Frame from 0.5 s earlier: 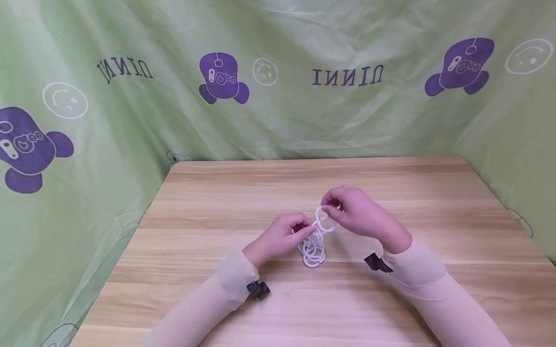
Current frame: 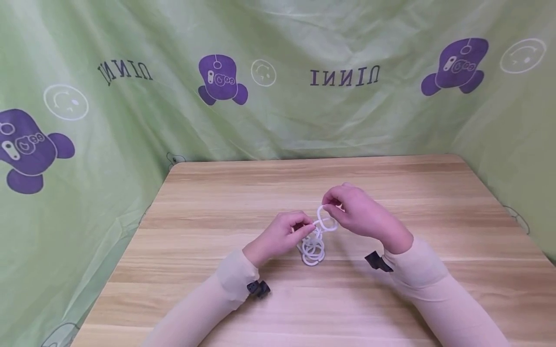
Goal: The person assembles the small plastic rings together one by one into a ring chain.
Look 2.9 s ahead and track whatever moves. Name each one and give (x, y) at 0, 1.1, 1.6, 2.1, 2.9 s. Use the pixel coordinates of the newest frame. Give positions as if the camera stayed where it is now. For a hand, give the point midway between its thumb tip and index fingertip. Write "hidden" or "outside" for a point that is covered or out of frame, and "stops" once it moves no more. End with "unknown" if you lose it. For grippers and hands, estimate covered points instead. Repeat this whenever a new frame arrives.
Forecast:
white plastic ring chain: (312, 247) (336, 233) (371, 234) (367, 230) (335, 216)
white plastic ring: (318, 228) (367, 194) (399, 194) (409, 190) (402, 204)
white plastic ring: (327, 218) (376, 176) (408, 172) (420, 169) (424, 194)
left hand: (314, 230) (310, 239) (328, 239) (313, 235) (245, 227)
right hand: (325, 209) (388, 167) (425, 164) (440, 158) (436, 187)

